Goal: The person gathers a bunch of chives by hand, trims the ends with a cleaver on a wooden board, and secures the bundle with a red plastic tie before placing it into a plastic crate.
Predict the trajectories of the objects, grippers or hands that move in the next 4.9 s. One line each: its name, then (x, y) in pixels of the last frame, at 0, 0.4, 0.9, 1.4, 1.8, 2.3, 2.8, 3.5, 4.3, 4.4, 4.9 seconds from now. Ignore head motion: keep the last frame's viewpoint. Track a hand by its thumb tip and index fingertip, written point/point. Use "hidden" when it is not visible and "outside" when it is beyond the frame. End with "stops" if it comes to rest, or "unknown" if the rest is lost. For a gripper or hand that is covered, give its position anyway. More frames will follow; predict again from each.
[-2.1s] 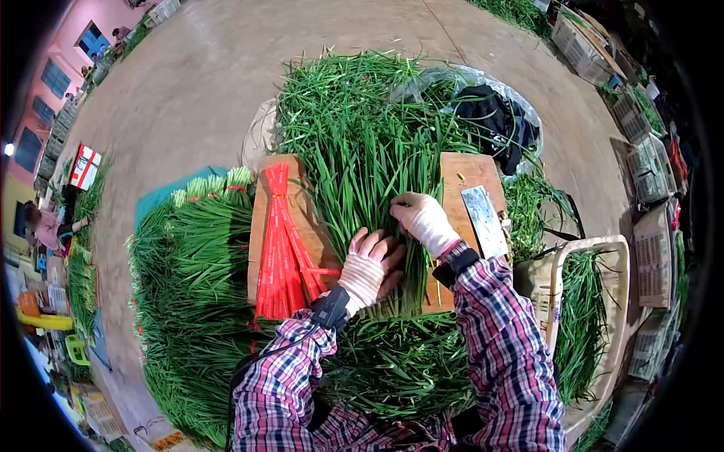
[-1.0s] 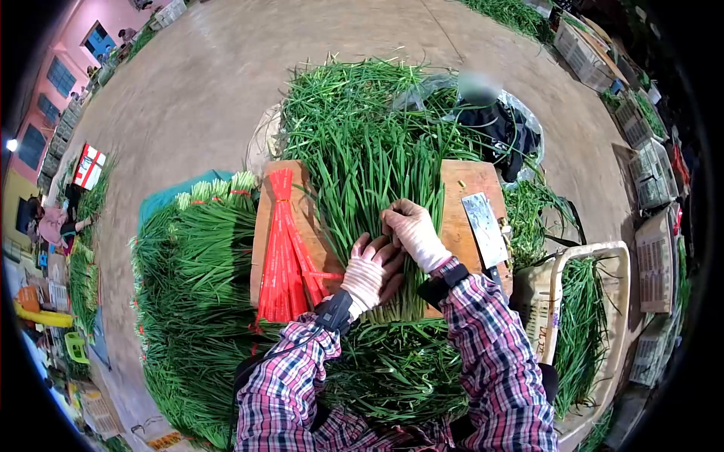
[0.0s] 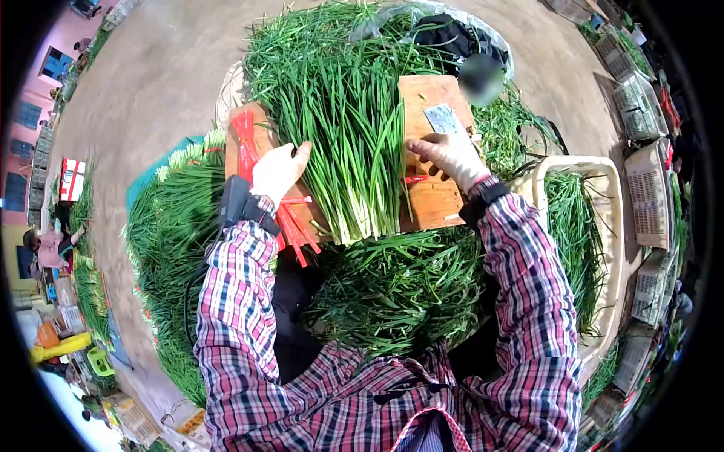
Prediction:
bunch of chives with aligned pale stems: (348, 153) (344, 154) (351, 128) stops
bunch of leafy untrimmed chives: hidden hidden hidden hidden hidden (583, 309) (562, 300) (562, 291) (572, 304) (575, 306) (583, 297)
left hand: (307, 145)/(288, 145) (328, 137)/(304, 137) (289, 161)/(283, 141) (540, 246)/(535, 225) (606, 302)/(603, 293) (590, 311)/(589, 311) (577, 319)/(574, 321) (575, 318)/(570, 319) (569, 309)/(564, 316) (571, 310)/(565, 319) (561, 317)/(562, 315)
right hand: (411, 144)/(421, 150) (363, 153)/(373, 147) (425, 287)/(421, 264) (549, 396)/(544, 384) (555, 328)/(545, 335) (582, 338)/(580, 337) (557, 336)/(575, 322) (554, 332)/(567, 321) (571, 331)/(570, 317) (574, 333)/(569, 318) (572, 348)/(583, 321)

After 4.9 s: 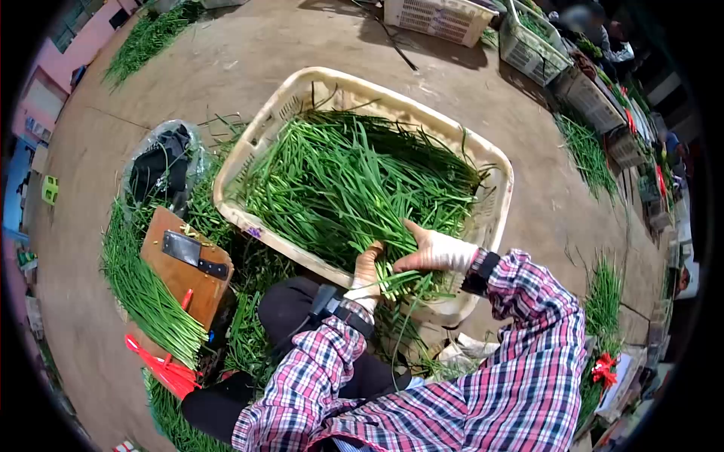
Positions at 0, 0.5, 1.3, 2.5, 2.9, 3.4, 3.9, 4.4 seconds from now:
bunch of leafy untrimmed chives: (371, 206) (382, 214) (376, 214) (407, 198) (409, 193) (421, 217) (310, 130) (69, 276)
single chive stalk with flower bud: hidden hidden hidden (443, 122) (463, 125) (470, 113) hidden hidden
left hand: (380, 243)/(387, 235) (382, 241)/(393, 240) (375, 237)/(373, 235) (411, 278)/(407, 256) (378, 241)/(393, 231) (430, 287)/(413, 228) (338, 316)/(219, 169) (89, 318)/(67, 273)
right hand: (396, 269)/(409, 215) (422, 256)/(428, 229) (405, 252)/(410, 218) (424, 250)/(424, 209) (421, 274)/(427, 228) (420, 304)/(426, 244) (317, 292)/(309, 241) (101, 319)/(84, 262)

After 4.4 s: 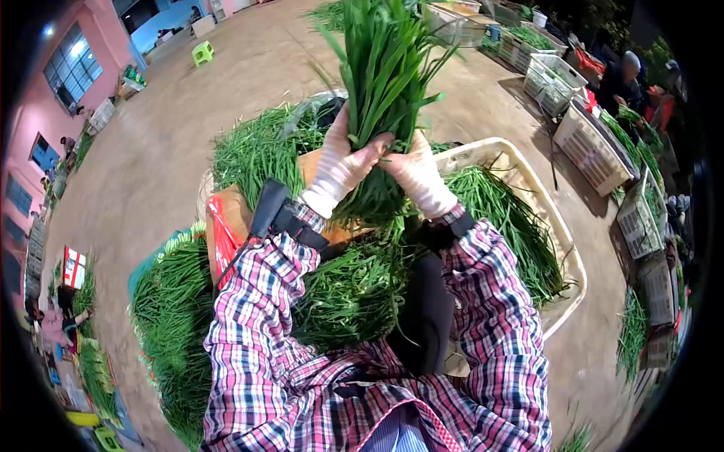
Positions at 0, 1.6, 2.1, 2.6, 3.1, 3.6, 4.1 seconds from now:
bunch of leafy untrimmed chives: (381, 107) (303, 258) (277, 280) (272, 284) (282, 281) (282, 275) (281, 272)
single chive stalk with flower bud: hidden hidden hidden (269, 257) (223, 219) (232, 151) (274, 160)
left hand: (388, 140)/(369, 104) (320, 283)/(322, 258) (291, 291)/(293, 276) (290, 304)/(291, 285) (302, 303)/(301, 286) (302, 296)/(300, 283) (300, 296)/(298, 276)
right hand: (375, 152)/(385, 115) (316, 282)/(305, 271) (325, 253)/(319, 243) (270, 253)/(266, 254) (216, 201)/(222, 210) (222, 69)/(230, 91) (293, 138)/(293, 141)

